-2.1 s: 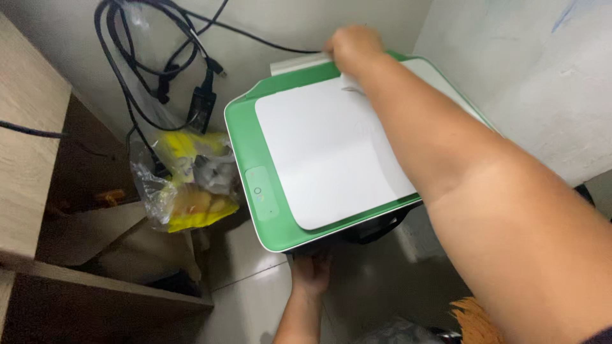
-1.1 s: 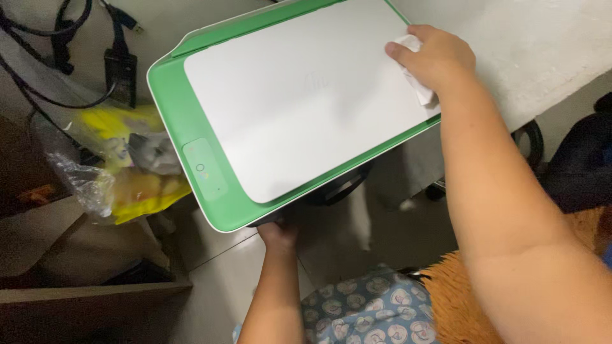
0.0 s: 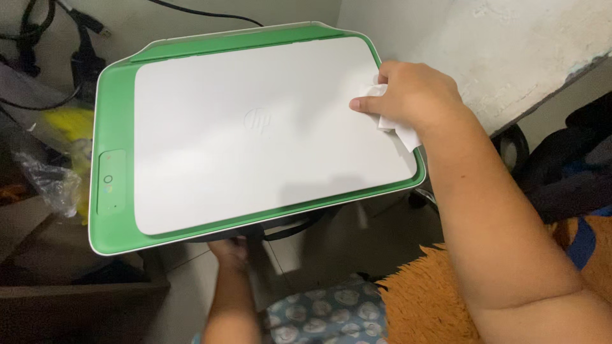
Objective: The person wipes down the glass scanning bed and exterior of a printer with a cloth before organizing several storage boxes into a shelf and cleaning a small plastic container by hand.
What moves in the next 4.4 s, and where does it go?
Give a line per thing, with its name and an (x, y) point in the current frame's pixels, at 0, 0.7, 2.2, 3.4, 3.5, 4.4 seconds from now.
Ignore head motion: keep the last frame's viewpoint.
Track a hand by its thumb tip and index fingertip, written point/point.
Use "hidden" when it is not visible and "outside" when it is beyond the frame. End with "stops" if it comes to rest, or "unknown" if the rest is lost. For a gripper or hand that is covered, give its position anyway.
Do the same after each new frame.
white and green printer: (256, 137) (248, 137) (257, 183) (277, 171) (281, 170) (328, 142)
white wiping cloth: (394, 119) (404, 104) (119, 19) (399, 114) (405, 114) (446, 129)
black cable: (206, 13) (206, 13) outside (258, 70) (260, 68) (313, 56)
dark gray bag with handle: (273, 229) (271, 229) (236, 259) hidden hidden (255, 206)
left hand: (208, 215)/(220, 209) (241, 212)/(258, 204) (209, 218)/(231, 204) (225, 197)/(250, 187) (228, 195)/(253, 185) (273, 196)/(292, 193)
right hand: (356, 107)/(385, 86) (373, 89)/(398, 57) outside (340, 83)/(350, 89) (346, 84)/(356, 89) (398, 88)/(414, 90)

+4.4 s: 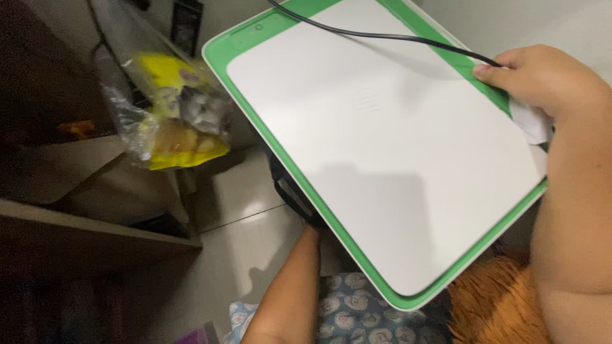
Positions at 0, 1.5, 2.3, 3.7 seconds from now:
white and green printer: (382, 129) (376, 88) (429, 95) (409, 85)
white wiping cloth: (530, 120) (524, 119) hidden (527, 98)
black cable: (382, 36) (357, 35) hidden (384, 20)
dark gray bag with handle: (290, 191) (300, 151) (323, 155) (475, 250)
left hand: (312, 183)/(329, 182) (339, 145)/(364, 143) (344, 172)/(357, 174) (351, 131)/(371, 132)
right hand: (481, 73)/(495, 78) (510, 68)/(520, 59) unknown

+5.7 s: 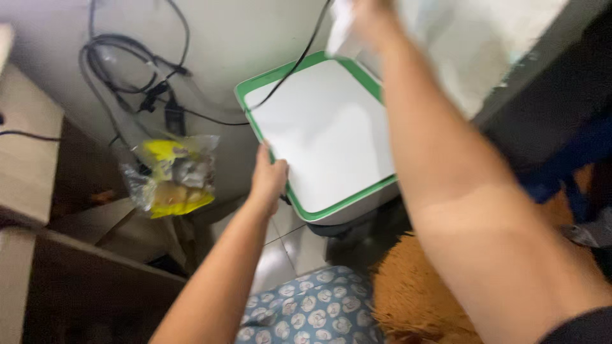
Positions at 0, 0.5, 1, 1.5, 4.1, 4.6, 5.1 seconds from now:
white and green printer: (320, 136) (333, 140) stops
white wiping cloth: (339, 29) (337, 66) (369, 103) (371, 78) hidden hidden hidden
black cable: (301, 57) (309, 41) (301, 53) (274, 61) (249, 104) (248, 124) (245, 130)
left hand: (284, 164)/(264, 142) (276, 59)/(281, 72) (246, 72)/(235, 56) (203, 56)/(211, 53) (249, 114)/(241, 114) (227, 118)/(227, 112) (252, 159)/(249, 155)
right hand: (342, 0)/(332, 0) (351, 56)/(338, 28) (368, 67)/(371, 64) (345, 73)/(344, 68) unknown

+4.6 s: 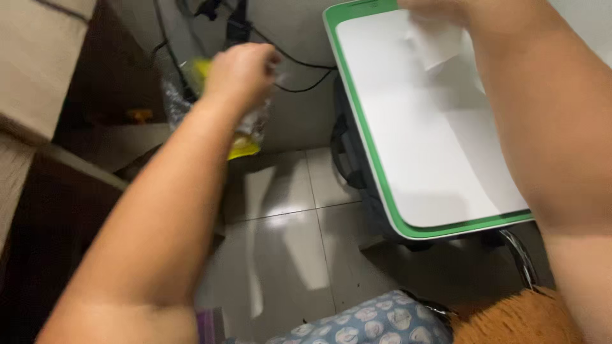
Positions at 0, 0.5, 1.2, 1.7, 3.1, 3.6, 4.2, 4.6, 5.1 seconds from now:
white and green printer: (435, 119) (435, 119) (490, 129) (498, 124) (427, 165) (425, 173) (435, 187) (424, 184) (414, 177)
white wiping cloth: hidden hidden (489, 157) hidden (511, 276) (516, 273) (521, 278) (528, 276) (529, 273)
black cable: (301, 90) (303, 106) stops
dark gray bag with handle: (356, 158) (356, 158) (356, 158) (356, 158) (402, 269) (411, 261) (412, 266) (407, 263) (398, 258)
left hand: (271, 70)/(274, 62) (290, 141)/(287, 133) (426, 266)/(382, 219) (453, 334)/(415, 280) (374, 242)/(371, 238) (386, 199)/(395, 187) (372, 193)/(380, 183) (373, 194)/(381, 182) (375, 193)/(384, 180)

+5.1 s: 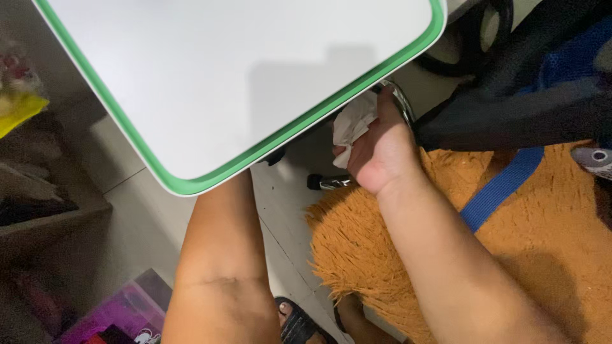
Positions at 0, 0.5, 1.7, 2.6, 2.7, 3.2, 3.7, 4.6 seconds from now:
white and green printer: (234, 57) (206, 54) outside outside outside outside outside outside
white wiping cloth: (353, 122) (355, 128) (392, 132) (474, 22) (485, 1) (480, 19) outside (389, 103)
dark gray bag with handle: (275, 157) (272, 163) (352, 159) (324, 180) (331, 170) (301, 187) (306, 151) (292, 161)
left hand: (189, 92)/(209, 74) (190, 91)/(214, 72) outside outside outside (159, 38)/(187, 14) (193, 82)/(192, 90) (199, 105)/(212, 95)
right hand: (390, 86)/(353, 89) (385, 83)/(351, 84) (456, 86)/(400, 88) (466, 9)/outside outside (458, 14)/outside outside (418, 54)/(402, 55)

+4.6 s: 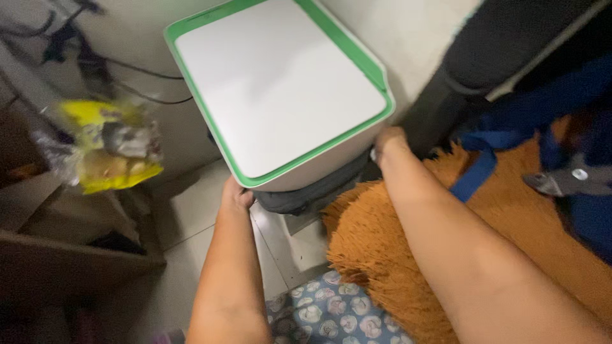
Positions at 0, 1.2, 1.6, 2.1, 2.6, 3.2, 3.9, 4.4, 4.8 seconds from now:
white and green printer: (277, 88) (273, 86) (278, 86) (275, 82) (289, 77) (283, 73) (278, 84) (287, 81) (286, 83)
dark gray bag with handle: (306, 194) (300, 193) (293, 191) (288, 191) (294, 191) (297, 186) (298, 195) stops
left hand: (245, 163)/(254, 157) (245, 182)/(257, 170) (266, 186)/(273, 179) (254, 178)/(271, 175) (218, 147)/(232, 138) (222, 110)/(226, 108) (204, 102)/(226, 92) (216, 101)/(237, 100) (211, 121)/(233, 115)
right hand: (386, 122)/(378, 124) (371, 143)/(367, 139) (367, 148)/(363, 146) (366, 145)/(365, 143) (368, 149)/(368, 149) (362, 146)/(362, 148) (377, 128)/(372, 138) (387, 131)/(375, 135) (384, 129)/(376, 130)

